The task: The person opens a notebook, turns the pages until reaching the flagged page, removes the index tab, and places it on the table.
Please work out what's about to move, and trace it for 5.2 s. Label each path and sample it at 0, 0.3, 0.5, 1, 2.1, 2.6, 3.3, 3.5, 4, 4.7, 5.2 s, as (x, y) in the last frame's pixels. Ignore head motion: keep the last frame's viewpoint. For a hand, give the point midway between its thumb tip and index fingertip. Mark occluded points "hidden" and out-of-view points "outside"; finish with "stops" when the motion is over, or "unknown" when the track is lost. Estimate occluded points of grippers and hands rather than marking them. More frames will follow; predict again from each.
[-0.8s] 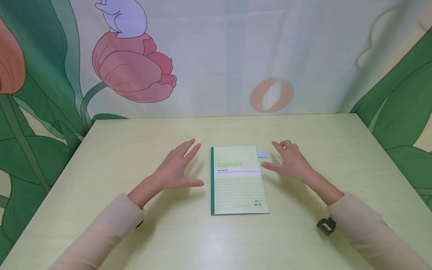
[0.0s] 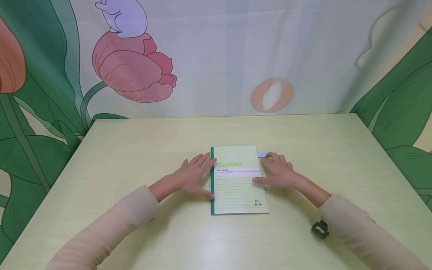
light green Gambit notebook with lined pages: (238, 179) (238, 179) (237, 179) (238, 177) (233, 179) (231, 181) (221, 178) (216, 178) (212, 178) stops
right hand: (253, 166) (251, 166) (252, 165) (252, 158) (231, 143) (217, 150) (224, 156) (229, 162) (236, 171) unknown

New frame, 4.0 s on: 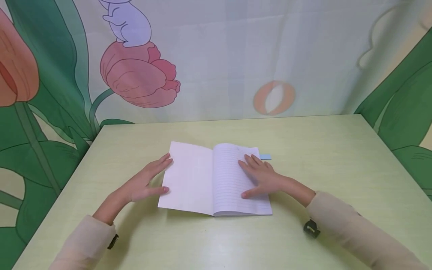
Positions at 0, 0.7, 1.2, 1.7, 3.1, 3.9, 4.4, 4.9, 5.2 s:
left hand: (175, 171) (177, 179) (177, 169) (177, 165) unknown

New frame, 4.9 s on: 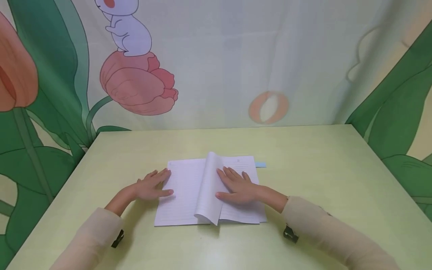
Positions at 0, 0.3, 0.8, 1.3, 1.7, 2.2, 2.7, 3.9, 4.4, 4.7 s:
left hand: (175, 177) (173, 166) (173, 172) (175, 179) (174, 176) (175, 172) (175, 173) (176, 170) (174, 161) (174, 162)

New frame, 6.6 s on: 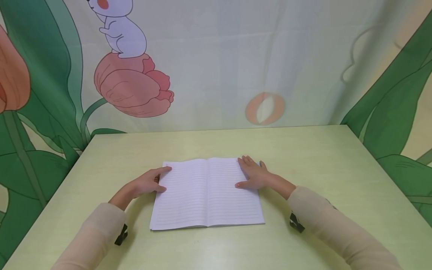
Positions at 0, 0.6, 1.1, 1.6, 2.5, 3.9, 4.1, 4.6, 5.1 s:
left hand: (173, 175) (173, 175) (173, 165) (169, 165) (169, 170) (172, 175) stops
right hand: (236, 168) (228, 169) (211, 182) (199, 202) (223, 179) (234, 169) (234, 169) (230, 169) (223, 166)

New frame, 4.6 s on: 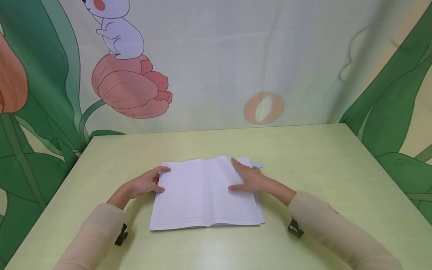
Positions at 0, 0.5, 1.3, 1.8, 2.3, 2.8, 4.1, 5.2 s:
left hand: (172, 176) (172, 176) (172, 165) (171, 172) (170, 172) (169, 171) (170, 171) (170, 164)
right hand: (229, 169) (222, 166) (201, 167) (191, 189) (210, 176) (231, 169) (231, 167) (195, 175)

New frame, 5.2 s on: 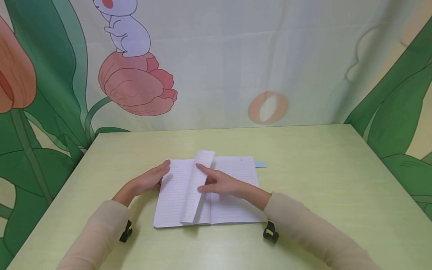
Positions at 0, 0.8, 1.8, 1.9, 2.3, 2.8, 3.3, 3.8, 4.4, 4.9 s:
left hand: (174, 162) (175, 171) (175, 171) (175, 172) (175, 171) (176, 171) (176, 171) (177, 167) stops
right hand: (199, 173) (205, 179) (245, 165) (246, 166) (246, 167) (242, 170) (227, 173) (208, 168) (199, 178) (217, 172)

